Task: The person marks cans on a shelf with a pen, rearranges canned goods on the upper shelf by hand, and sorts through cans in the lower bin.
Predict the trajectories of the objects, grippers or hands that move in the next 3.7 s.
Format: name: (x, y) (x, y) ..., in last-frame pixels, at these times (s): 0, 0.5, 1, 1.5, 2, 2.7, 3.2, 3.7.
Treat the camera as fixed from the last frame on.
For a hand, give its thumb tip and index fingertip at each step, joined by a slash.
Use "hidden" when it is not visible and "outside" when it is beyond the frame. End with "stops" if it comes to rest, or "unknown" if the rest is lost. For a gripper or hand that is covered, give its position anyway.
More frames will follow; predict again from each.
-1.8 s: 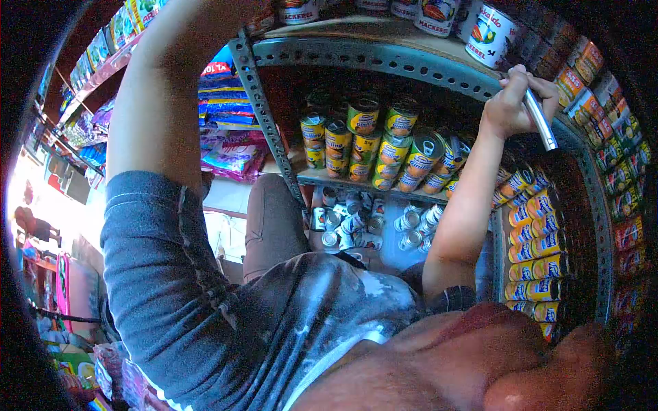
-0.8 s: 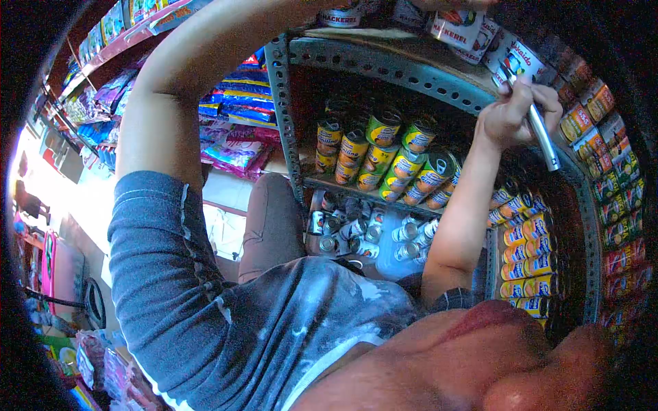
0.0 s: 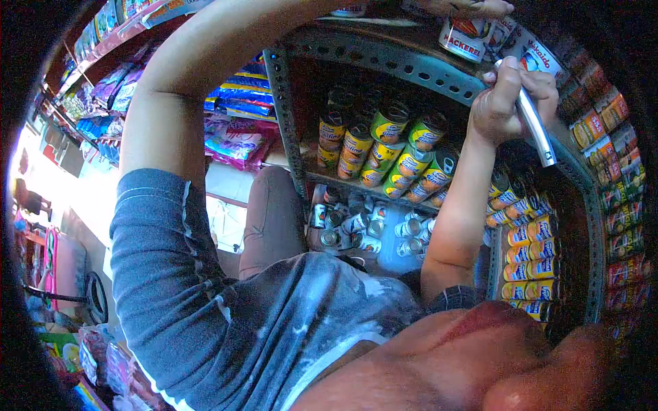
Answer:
right hand: (508, 59)/(522, 79) (507, 58)/(518, 77) (511, 63)/(520, 81) (506, 60)/(516, 77) (508, 57)/(518, 76) (528, 72)/(536, 91) stops

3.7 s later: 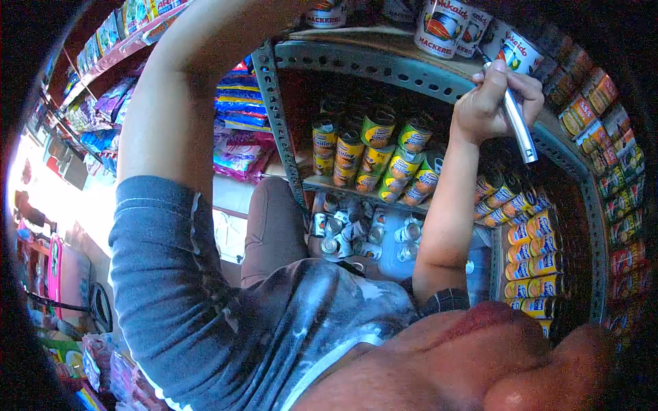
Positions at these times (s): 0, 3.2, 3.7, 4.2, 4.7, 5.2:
silver marker pen: (513, 111) hidden (502, 117) (501, 118) stops

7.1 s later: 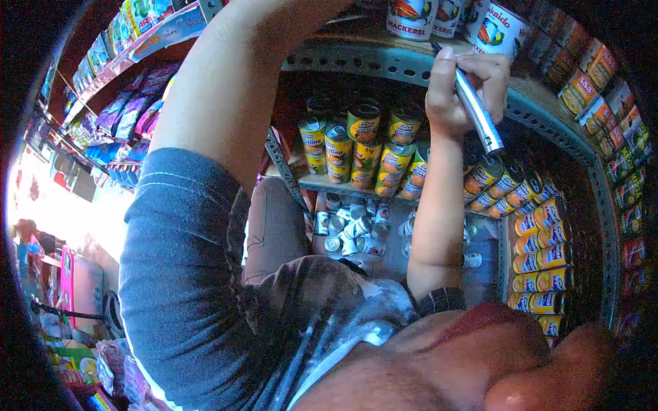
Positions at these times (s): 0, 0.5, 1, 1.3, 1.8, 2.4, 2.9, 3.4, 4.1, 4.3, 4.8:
silver marker pen: (471, 103) (529, 123) (541, 121) (544, 119) (535, 44) (558, 70) (571, 122) (552, 112) (534, 110) (534, 109) (538, 115)
white Hokkaido mackerel can: (496, 32) (496, 32) (496, 32) (496, 32) (501, 38) (531, 54) stops
left hand: (453, 9)/outside (454, 13)/outside (464, 17)/outside (469, 16)/outside (477, 12)/outside (505, 18)/(506, 13) (517, 21)/outside unknown
right hand: (440, 48)/(457, 60) (510, 60)/(523, 78) (540, 68)/(554, 92) (552, 78)/(554, 90) (502, 15)/(541, 5) (539, 38)/(561, 39) (581, 109)/(589, 98) (550, 76)/(559, 85) (529, 78)/(547, 83) (530, 79)/(547, 83) (536, 84)/(547, 86)

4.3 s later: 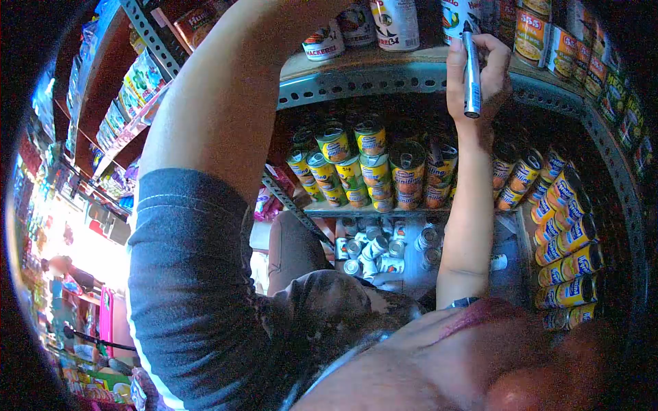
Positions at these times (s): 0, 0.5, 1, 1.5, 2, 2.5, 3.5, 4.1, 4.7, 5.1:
silver marker pen: (471, 72) (476, 76) (477, 69) (467, 19) (488, 58) (482, 79) (476, 73) (477, 72) (476, 70) (492, 73)
white Hokkaido mackerel can: (461, 18) (461, 18) (461, 18) (453, 13) (409, 11) stops
right hand: (449, 42)/(474, 38) (456, 44)/(475, 41) (450, 34)/(467, 19) (461, 11)/outside (461, 21)/(488, 23) (449, 44)/(462, 53) (442, 42)/(456, 49) (444, 39)/(459, 48) (443, 39)/(459, 46) (464, 35)/(479, 43)

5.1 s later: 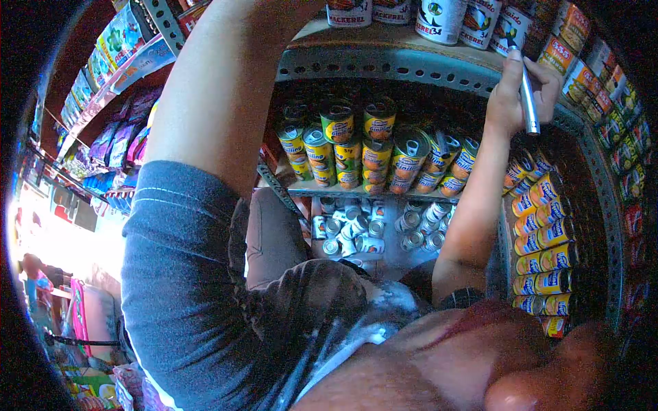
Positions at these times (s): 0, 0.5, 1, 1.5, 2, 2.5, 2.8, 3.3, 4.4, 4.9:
silver marker pen: (526, 90) (524, 94) (521, 94) (511, 95) stops
right hand: (510, 49)/(522, 61) (507, 51)/(520, 63) (504, 51)/(516, 65) (496, 54)/(510, 66) (499, 56)/(512, 67) stops

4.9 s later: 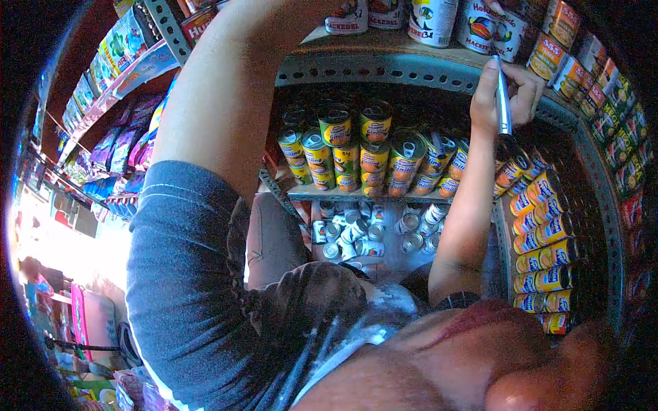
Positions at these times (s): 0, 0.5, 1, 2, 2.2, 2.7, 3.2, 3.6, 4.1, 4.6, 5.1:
left hand: (530, 19)/(488, 1) (513, 26)/(501, 3) (508, 24)/(496, 0) (514, 29)/(505, 3) (512, 25)/(510, 7) (507, 25)/outside (512, 26)/(508, 4) (511, 26)/(506, 5) (515, 28)/(503, 4) (514, 33)/outside (510, 29)/outside

